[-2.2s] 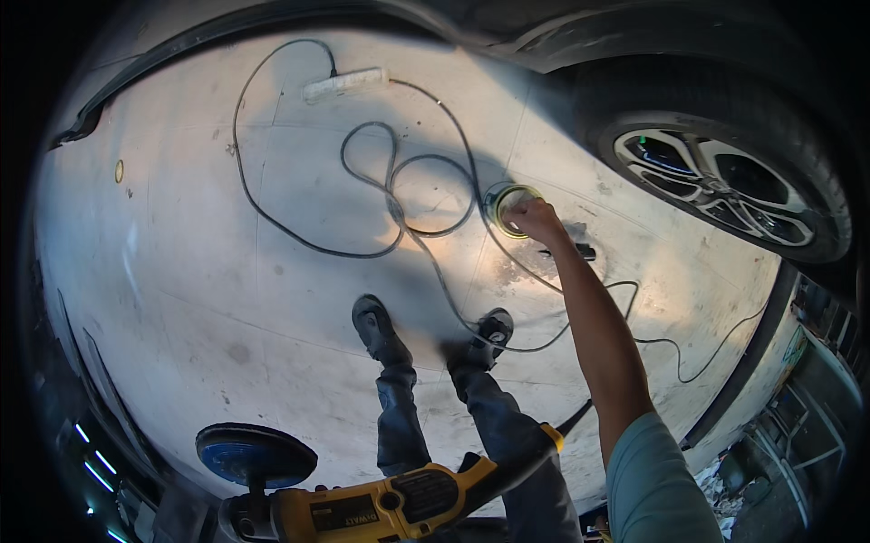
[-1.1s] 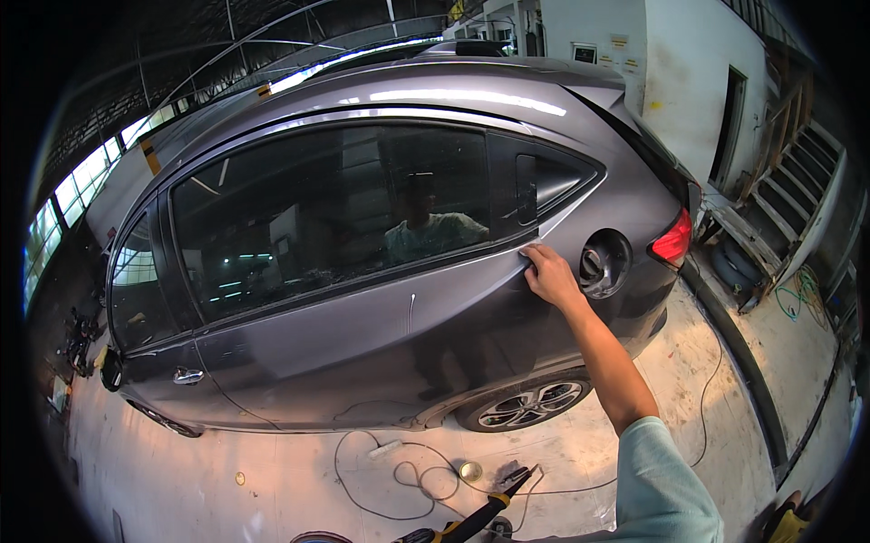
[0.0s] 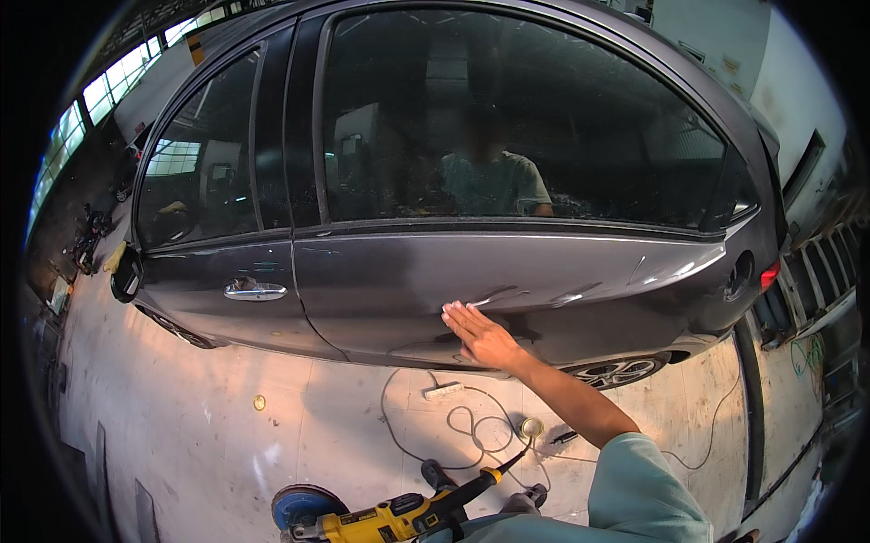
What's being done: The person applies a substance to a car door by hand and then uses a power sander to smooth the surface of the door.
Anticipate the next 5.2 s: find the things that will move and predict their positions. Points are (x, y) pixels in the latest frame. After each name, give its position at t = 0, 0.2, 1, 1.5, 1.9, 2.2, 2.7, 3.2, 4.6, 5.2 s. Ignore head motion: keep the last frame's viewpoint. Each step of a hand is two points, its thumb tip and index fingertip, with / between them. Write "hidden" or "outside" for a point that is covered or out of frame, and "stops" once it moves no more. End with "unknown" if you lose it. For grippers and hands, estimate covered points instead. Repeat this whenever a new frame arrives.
yellow power polisher with blue pad: (359, 525) (330, 515) hidden hidden (382, 482) (364, 489) hidden hidden hidden hidden
left hand: outside/(338, 522) (306, 529)/(310, 508) unknown
right hand: (468, 342)/(453, 307) (445, 327)/(430, 289) (545, 302)/(543, 268) (630, 279)/(652, 253) (478, 354)/(477, 311) (425, 349)/(409, 308) (567, 308)/(576, 269) (623, 288)/(646, 259) (700, 257)/(717, 247) (619, 262)/(652, 246)

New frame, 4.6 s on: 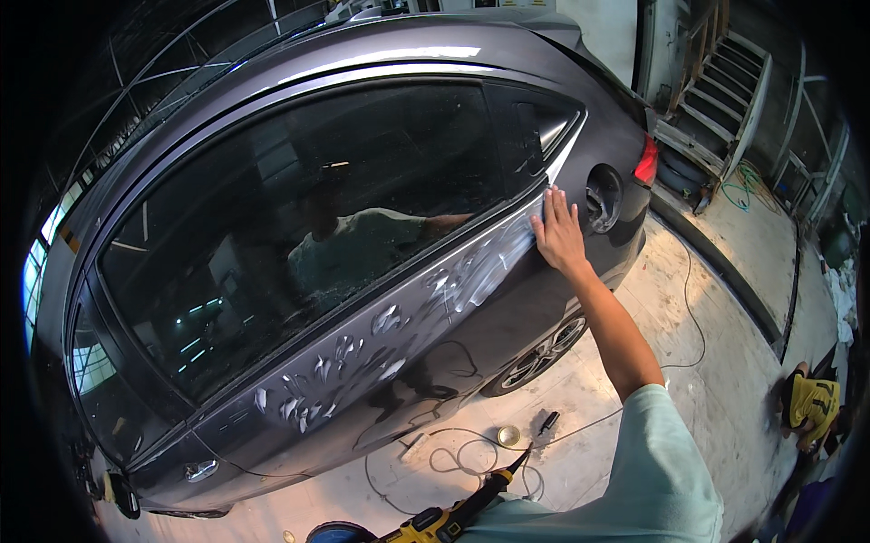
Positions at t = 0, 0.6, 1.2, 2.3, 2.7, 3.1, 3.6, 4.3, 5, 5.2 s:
yellow power polisher with blue pad: hidden hidden hidden outside outside outside outside (347, 540) outside outside
right hand: (534, 217)/(552, 191) (430, 297)/(457, 256) (305, 389)/(324, 351) (282, 450)/(287, 419) (281, 435)/(302, 411) (362, 355)/(404, 344) (372, 366)/(412, 340) (486, 253)/(526, 234) (324, 441)/(302, 410) (368, 401)/(365, 365)

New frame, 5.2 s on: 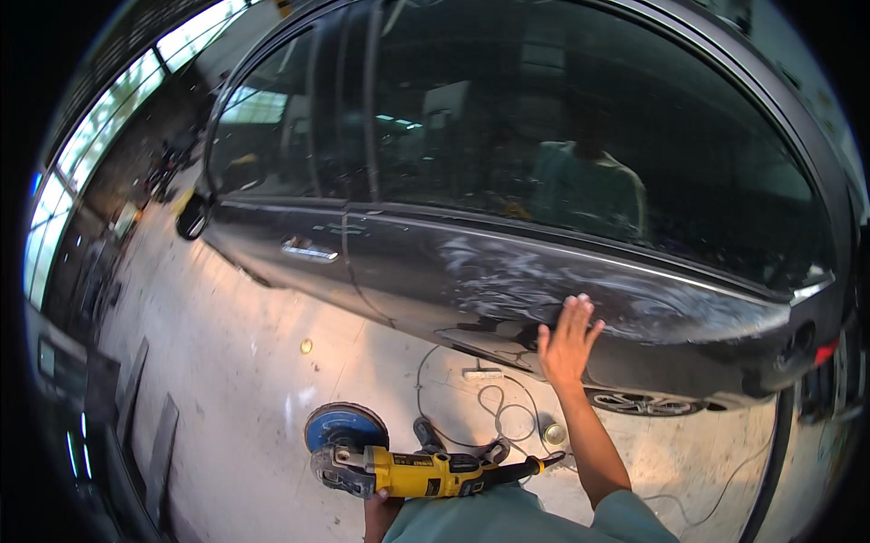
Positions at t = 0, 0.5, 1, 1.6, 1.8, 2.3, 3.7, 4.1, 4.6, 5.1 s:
yellow power polisher with blue pad: (394, 472) (396, 505) outside outside outside outside outside outside outside outside
left hand: (384, 494)/(392, 468) (384, 527)/(384, 494) outside/(382, 517) outside outside outside outside outside outside outside
right hand: (546, 327)/(575, 299) (361, 421)/(366, 391) (327, 506)/(323, 478) outside outside outside outside outside outside outside

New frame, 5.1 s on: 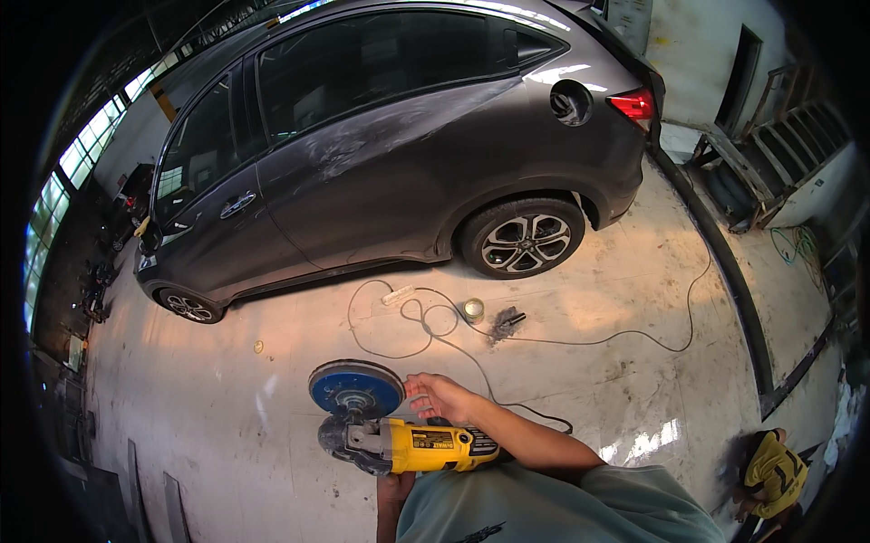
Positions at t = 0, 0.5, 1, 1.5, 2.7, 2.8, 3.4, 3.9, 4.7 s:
yellow power polisher with blue pad: (404, 445) (391, 410) (368, 278) (354, 191) (297, 216) (299, 217) (353, 203) (298, 212) (316, 204)
left hand: (388, 472)/(403, 433) (377, 430)/(393, 404) (348, 280)/(357, 271) (341, 179)/(337, 179) (284, 205)/(280, 206) (285, 204)/(281, 205) (341, 177)/(327, 175) (286, 195)/(280, 197) (308, 181)/(301, 183)
right hand: (410, 376)/(404, 388) (456, 395)/(455, 369) (441, 318)/(442, 283) (400, 230)/(406, 216) (335, 250)/(343, 236) (336, 250)/(344, 237) (370, 256)/(380, 252) (329, 250)/(339, 244) (344, 248)/(355, 243)

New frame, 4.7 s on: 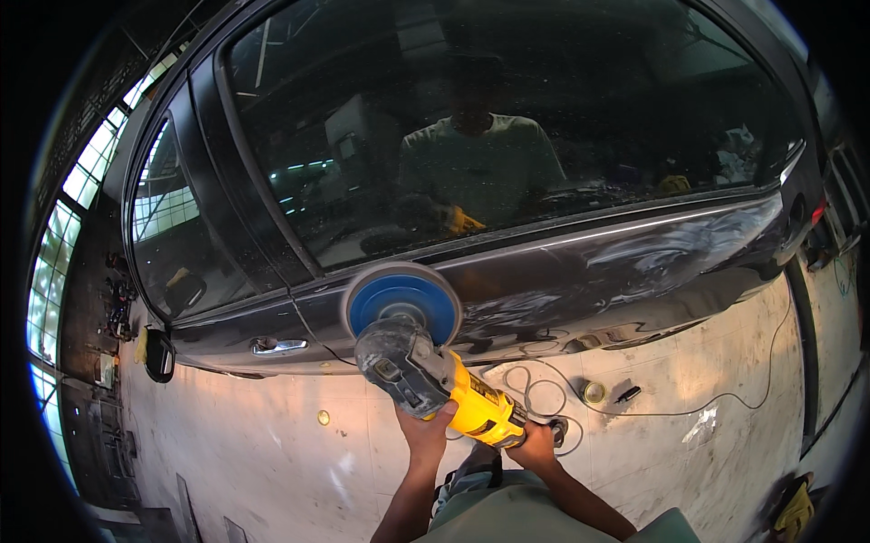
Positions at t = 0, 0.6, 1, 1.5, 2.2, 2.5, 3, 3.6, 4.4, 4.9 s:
yellow power polisher with blue pad: (447, 388) (523, 377) (557, 368) (565, 369) (516, 379) (495, 383) (450, 388) (381, 391) (562, 381) (488, 383)
left hand: (454, 402)/(418, 371) (556, 395)/(503, 359) (598, 384)/(543, 343) (606, 380)/(551, 341) (543, 395)/(486, 354) (521, 402)/(466, 360) (460, 406)/(419, 371) (372, 404)/(354, 379) (604, 401)/(548, 358) (515, 403)/(463, 363)
right hand: (502, 441)/(513, 425) (552, 437)/(563, 423) (573, 432)/(576, 420) (569, 427)/(574, 415) (535, 431)/(542, 417) (521, 435)/(529, 418) (497, 438)/(506, 420) (467, 440)/(473, 413) (578, 444)/(586, 421) (536, 442)/(540, 423)

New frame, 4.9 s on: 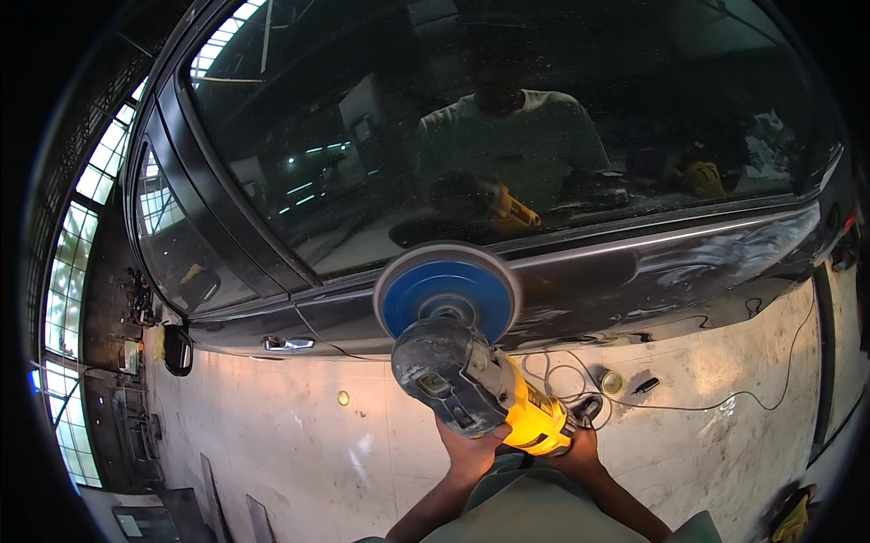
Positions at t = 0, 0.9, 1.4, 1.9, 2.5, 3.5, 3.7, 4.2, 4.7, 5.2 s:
yellow power polisher with blue pad: (491, 394) (497, 402) (599, 384) (620, 374) (488, 398) (640, 373) (658, 367) (683, 357) (659, 367) (598, 390)
left hand: (510, 428)/(461, 380) (514, 430)/(473, 387) (649, 410)/(611, 367) (673, 400)/(627, 351) (503, 425)/(466, 384) (686, 392)/(644, 356) (707, 385)/(669, 349) (742, 373)/(714, 339) (717, 385)/(684, 349) (641, 410)/(591, 381)
right hand: (541, 449)/(546, 429) (555, 458)/(565, 435) (618, 444)/(621, 428) (631, 434)/(632, 420) (573, 446)/(575, 422) (664, 432)/(668, 413) (676, 428)/(680, 411) (688, 418)/(689, 404) (670, 424)/(673, 413) (649, 434)/(649, 413)

